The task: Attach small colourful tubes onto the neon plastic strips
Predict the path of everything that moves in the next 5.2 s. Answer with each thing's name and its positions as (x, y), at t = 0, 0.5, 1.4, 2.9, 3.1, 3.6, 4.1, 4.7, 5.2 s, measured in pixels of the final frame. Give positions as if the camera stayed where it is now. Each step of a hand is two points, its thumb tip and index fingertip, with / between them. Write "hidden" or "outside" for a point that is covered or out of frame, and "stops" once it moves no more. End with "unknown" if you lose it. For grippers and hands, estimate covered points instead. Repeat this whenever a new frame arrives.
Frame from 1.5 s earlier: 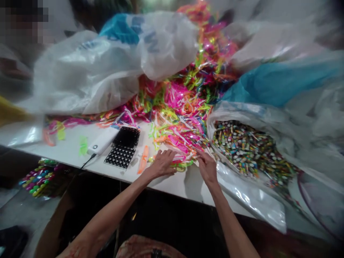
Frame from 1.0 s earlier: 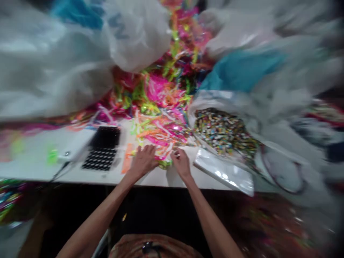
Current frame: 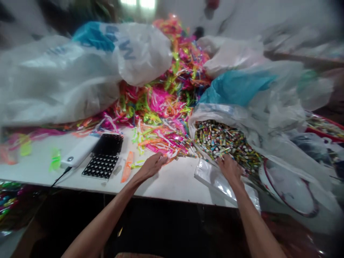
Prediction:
pink and orange plastic strip: (164, 157) (157, 184) (146, 198) hidden hidden hidden hidden hidden hidden
orange and white plastic strip: hidden hidden hidden (154, 168) (158, 180) (156, 176) (159, 181) stops
small colourful tube: hidden (179, 168) (178, 180) hidden hidden hidden hidden hidden hidden
left hand: (167, 157)/(163, 163) (174, 170)/(175, 175) (172, 187)/(169, 191) (157, 143)/(155, 147) (160, 150)/(159, 154) (168, 169)/(167, 172) (168, 178)/(169, 179) (169, 179)/(169, 181) (173, 175)/(170, 182)
right hand: (219, 158)/(220, 159) (178, 167)/(178, 173) (178, 186)/(176, 182) unknown

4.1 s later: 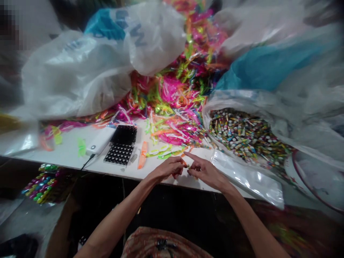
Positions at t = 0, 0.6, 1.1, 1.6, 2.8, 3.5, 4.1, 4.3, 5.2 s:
small green tube: hidden hidden hidden (213, 139) (189, 155) (190, 162) hidden hidden hidden
left hand: (184, 167)/(185, 167) (184, 168)/(185, 170) (189, 164)/(185, 171) (148, 144)/(144, 140) (185, 160)/(183, 161) (188, 165)/(189, 160) (172, 145)/(170, 140) (165, 149)/(164, 147) (181, 151)/(182, 151)
right hand: (189, 168)/(184, 157) (192, 155)/(193, 154) (191, 159)/(194, 158) (210, 137)/(213, 132) (194, 154)/(188, 152) (194, 164)/(189, 159) (193, 136)/(193, 131) (198, 145)/(196, 141) (205, 146)/(204, 143)

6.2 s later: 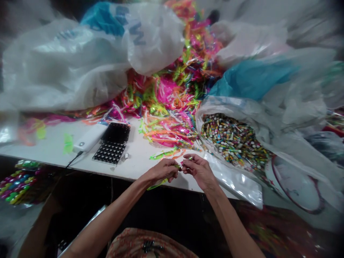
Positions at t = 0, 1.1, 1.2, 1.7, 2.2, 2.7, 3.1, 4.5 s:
neon green plastic strip: (161, 181) (156, 158) (156, 156) (163, 154) (163, 154) (163, 154) (163, 154) (167, 176)
thin orange plastic strip: (178, 154) (178, 154) (178, 154) (185, 162) (183, 182) (186, 182) (182, 168) hidden
small colourful tube: hidden hidden hidden (220, 148) (198, 163) (197, 165) (191, 164) hidden
left hand: (179, 171)/(179, 172) (173, 143)/(174, 143) (177, 153)/(176, 152) (183, 161)/(183, 159) (195, 171)/(193, 170) (194, 170)/(192, 172) (191, 163)/(184, 170) (179, 167)/(181, 163)
right hand: (185, 161)/(185, 157) (217, 152)/(216, 152) (217, 154)/(217, 155) (218, 151)/(219, 149) (203, 160)/(203, 158) (202, 161)/(202, 159) (194, 160)/(193, 159) (190, 157)/(189, 157)

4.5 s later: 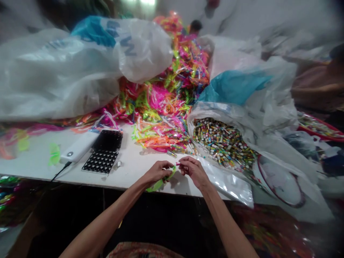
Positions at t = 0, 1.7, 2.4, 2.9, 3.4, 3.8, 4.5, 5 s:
bunch of yellow, blue and orange plastic strips: hidden hidden (116, 101) (124, 131) (121, 133) (122, 140) (123, 149) (122, 159)
left hand: (173, 172)/(174, 167) (137, 111)/(128, 103) (125, 106)/(118, 108) (127, 132)/(125, 131) (129, 132)/(129, 132) unknown
right hand: (182, 161)/(182, 161) (186, 147)/(188, 141) unknown

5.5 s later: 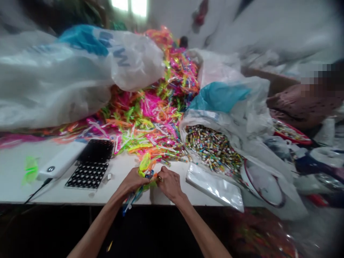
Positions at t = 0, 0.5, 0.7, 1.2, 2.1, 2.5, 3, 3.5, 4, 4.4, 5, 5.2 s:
bunch of yellow, blue and orange plastic strips: (143, 175) (151, 171) (149, 171) (148, 176) (149, 177) (155, 179) (138, 166) (145, 176) (148, 178) (145, 179) (147, 179) (149, 176)
small colourful tube: hidden hidden hidden (171, 179) (171, 192) (160, 193) hidden hidden hidden hidden hidden hidden
left hand: (150, 181)/(150, 177) (160, 173)/(157, 172) (160, 172)/(155, 171) (158, 177)/(154, 176) (152, 186)/(152, 182) (154, 189)/(160, 181) (147, 162)/(146, 162) (155, 171)/(154, 170) (163, 178)/(160, 174) (161, 180)/(159, 176) (160, 181)/(158, 179) (161, 178)/(158, 177)
right hand: (160, 179)/(159, 181) (198, 153)/(195, 152) (201, 154)/(199, 154) (172, 180)/(168, 179) (164, 195)/(163, 192) (159, 198)/(160, 204) (188, 145)/(188, 142) unknown

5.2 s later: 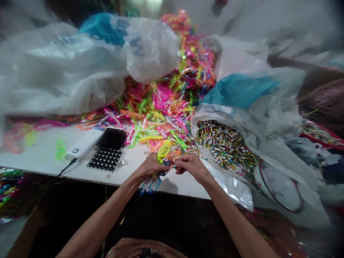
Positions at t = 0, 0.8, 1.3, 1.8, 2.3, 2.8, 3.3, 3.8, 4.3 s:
bunch of yellow, blue and orange plastic strips: (161, 164) (163, 164) (164, 161) (163, 160) (161, 160) (163, 161) (160, 165) (136, 140) (138, 157)
left hand: (172, 168)/(169, 167) (172, 171)/(171, 167) (174, 166)/(171, 164) (170, 164)/(168, 161) (172, 164)/(170, 163) (172, 168)/(172, 165) (167, 170)/(167, 165) (145, 141)/(143, 139) (150, 154)/(149, 153)
right hand: (175, 161)/(174, 166) (178, 161)/(177, 164) (177, 160)/(177, 162) (175, 157)/(175, 158) (176, 155)/(176, 158) (175, 160)/(177, 165) (171, 163)/(171, 166) (156, 170)/(155, 169) (158, 153)/(158, 154)

